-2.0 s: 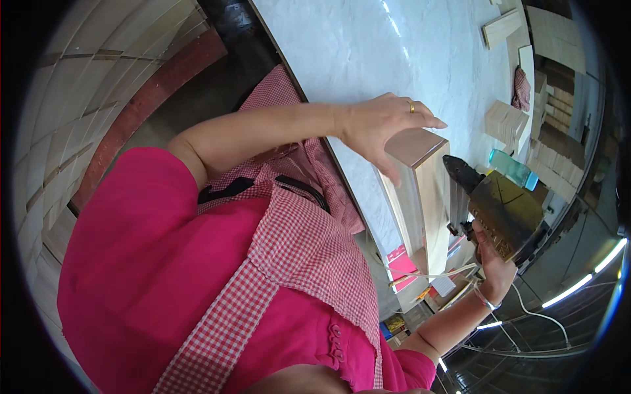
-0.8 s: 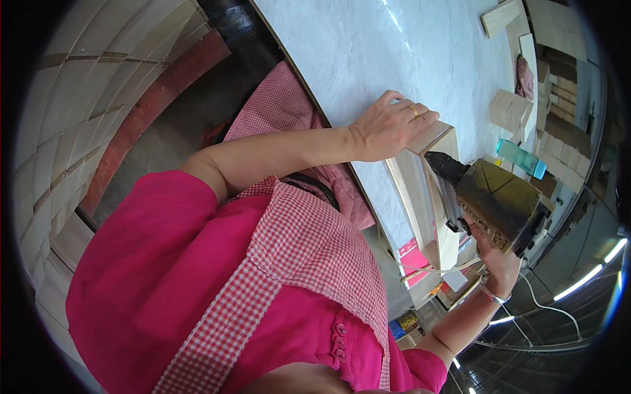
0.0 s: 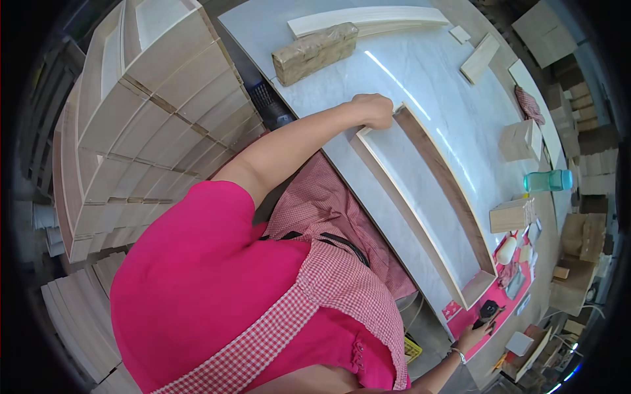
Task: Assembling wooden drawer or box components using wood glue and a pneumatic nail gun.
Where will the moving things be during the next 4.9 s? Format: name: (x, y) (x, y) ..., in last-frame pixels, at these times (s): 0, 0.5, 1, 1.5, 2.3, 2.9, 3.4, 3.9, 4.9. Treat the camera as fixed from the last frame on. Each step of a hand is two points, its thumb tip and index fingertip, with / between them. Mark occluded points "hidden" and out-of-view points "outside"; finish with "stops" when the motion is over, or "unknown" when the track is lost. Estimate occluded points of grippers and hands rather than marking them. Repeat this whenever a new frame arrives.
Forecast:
long rectangular wooden box frame: (426, 202) (420, 201) (415, 197) (416, 187) stops
pneumatic nail gun: (487, 313) (478, 303) (474, 315) stops
white glue bottle with red nozzle: (507, 249) (507, 249) (507, 249) (507, 250) (493, 242) (386, 145) (397, 131) (414, 115) (459, 170)
left hand: (383, 121)/(375, 119) (387, 112)/(383, 111) (337, 109)/(344, 108) (316, 87)/(316, 78) (384, 176)/(393, 173) (306, 161)/(312, 154) (305, 158)/(309, 152) (298, 161)/(302, 156) (300, 164)/(303, 160)
right hand: (476, 324)/(493, 320) (475, 305)/(480, 307) (463, 303)/(457, 297) (501, 254)/(513, 260) (499, 256)/(497, 252) (381, 159)/(413, 138) (395, 144)/(424, 130) (413, 120)/(438, 116) (457, 175)/(477, 176)

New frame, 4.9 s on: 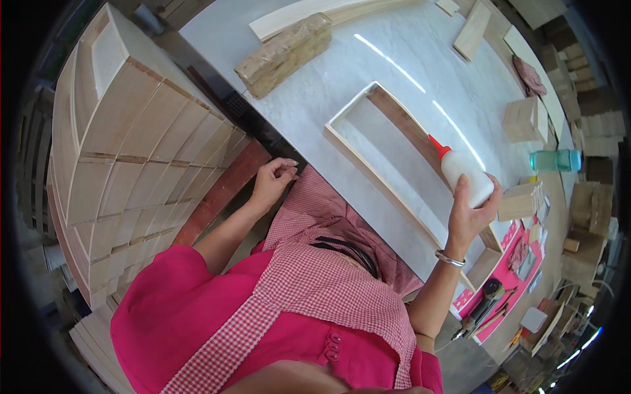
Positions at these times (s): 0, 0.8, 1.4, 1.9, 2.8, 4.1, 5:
white glue bottle with red nozzle: (464, 175) (495, 255) (504, 283) (500, 295) (453, 268) (427, 230) (439, 260)
left hand: (294, 171)/(297, 166) (280, 169)/(283, 166) (280, 168)/(282, 166) (277, 166)/(279, 165) (264, 176)/(271, 175) (262, 182)/(265, 184) (267, 174)/(270, 178)
right hand: (462, 177)/(484, 176) (493, 252)/(506, 258) (502, 281)/(509, 287) (498, 293)/(506, 299) (457, 271)/(470, 266) (426, 232)/(450, 226) (439, 263)/(460, 260)

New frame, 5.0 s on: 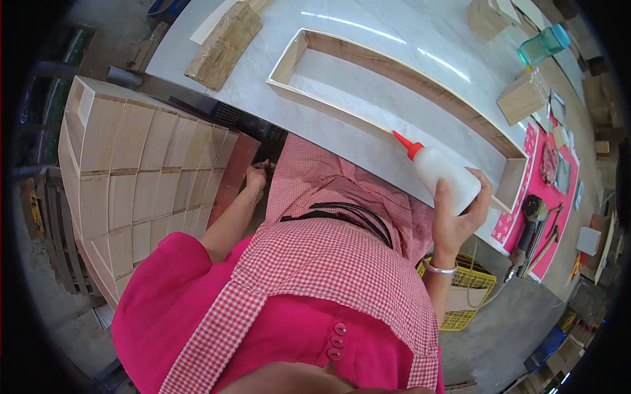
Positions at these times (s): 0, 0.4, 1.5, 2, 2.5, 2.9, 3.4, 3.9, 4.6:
white glue bottle with red nozzle: (443, 177) (470, 198) (523, 247) (540, 145) stops
left hand: (267, 163)/(270, 165) (264, 170)/(269, 169) (261, 151)/(259, 161) (252, 158)/(248, 154) (361, 126)/(376, 102) (360, 119)/(378, 103) (366, 123)/(382, 106) (348, 120)/(368, 103) (286, 29)/(275, 43)
right hand: (445, 182)/(471, 172) (471, 201)/(495, 193) (525, 249)/(537, 253) (540, 148)/(548, 158) (424, 193)/(450, 183) (382, 150)/(426, 154) (401, 161)/(399, 134) (509, 135)/(510, 124) (552, 169)/(553, 179)

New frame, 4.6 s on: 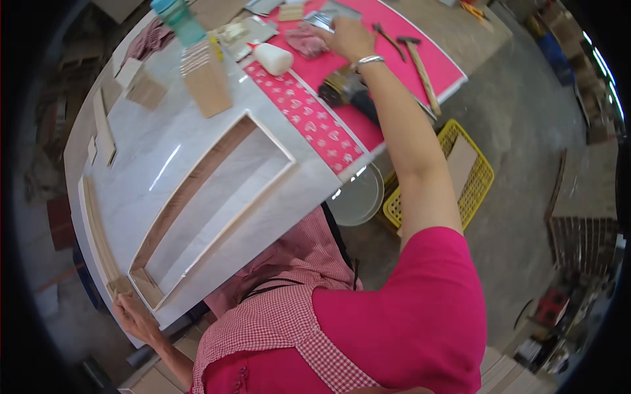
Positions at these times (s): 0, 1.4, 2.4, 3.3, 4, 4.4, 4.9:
thin plywood panel: (459, 167) (505, 163) (168, 250) (179, 241) (180, 239) (178, 244) (174, 246)
left hand: (121, 297)/(130, 301) (120, 301)/(126, 296) (165, 298)/(159, 295) (165, 306)/(160, 303) (164, 307)/(159, 304) (165, 305)/(160, 302) (186, 285)/(161, 283)
right hand: (315, 34)/(334, 31) (507, 197)/(503, 204) (216, 113)/(239, 95) (214, 131)/(226, 112) (321, 149)/(320, 137) (325, 140)/(327, 135) (324, 138)/(326, 133)

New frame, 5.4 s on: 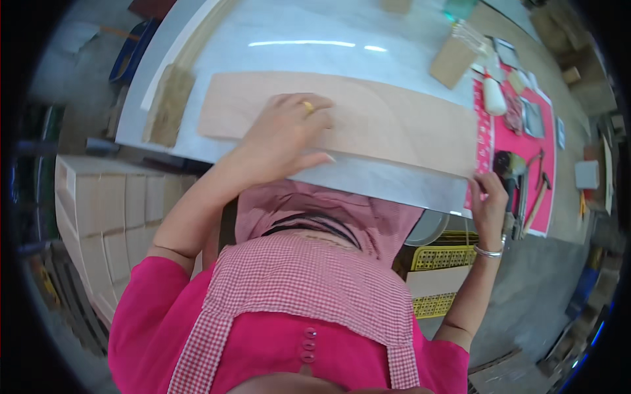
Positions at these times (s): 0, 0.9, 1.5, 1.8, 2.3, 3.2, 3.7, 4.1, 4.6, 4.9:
pneumatic nail gun: (509, 175) (509, 175) (509, 175) (509, 175) (509, 175) (509, 175) (522, 179) (514, 216) (511, 212) (509, 213)
thin plywood panel: (350, 116) (362, 120) (367, 116) (365, 115) (367, 114) (361, 117) (346, 117) (339, 118) stops
left hand: (324, 157)/(325, 128) (441, 177)/(452, 138) (443, 176)/(452, 139) (443, 177)/(453, 140) (444, 176)/(452, 139) (447, 175)/(455, 139) (453, 176)/(462, 139) (456, 176)/(470, 136) stops
right hand: (473, 181)/(478, 179) (465, 186)/(469, 186) (466, 183)/(469, 179) (467, 137)/(470, 135) (470, 144)/(472, 143) (485, 187)/(493, 178) (512, 199)/(524, 190) (503, 228)/(507, 231) (496, 224)/(500, 230) (494, 223)/(496, 233)

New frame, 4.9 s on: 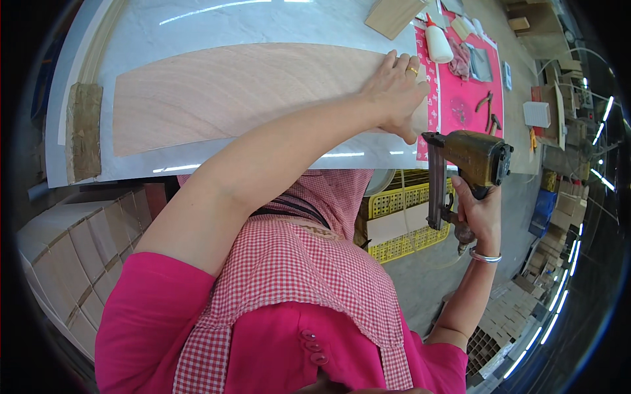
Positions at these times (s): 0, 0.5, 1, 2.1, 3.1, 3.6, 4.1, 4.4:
pneumatic nail gun: (469, 165) (456, 168) (409, 158) (388, 141) (294, 143) (379, 201) (374, 206) (375, 196)
thin plywood panel: (266, 89) (272, 84) (240, 92) (196, 104) (181, 102) (209, 101) (248, 90) (239, 98)
left hand: (406, 130)/(419, 86) (186, 137)/(186, 76) (172, 141)/(164, 84) (146, 147)/(134, 98) (145, 148)/(138, 96) (140, 156)/(132, 95) (132, 148)/(125, 114) (134, 155)/(136, 95)
right hand: (455, 176)/(458, 184) (441, 184)/(448, 183) (401, 177)/(414, 169) (381, 173)/(400, 152) (301, 168)/(320, 161) (377, 214)/(389, 205) (364, 225)/(386, 202) (361, 223)/(385, 193)

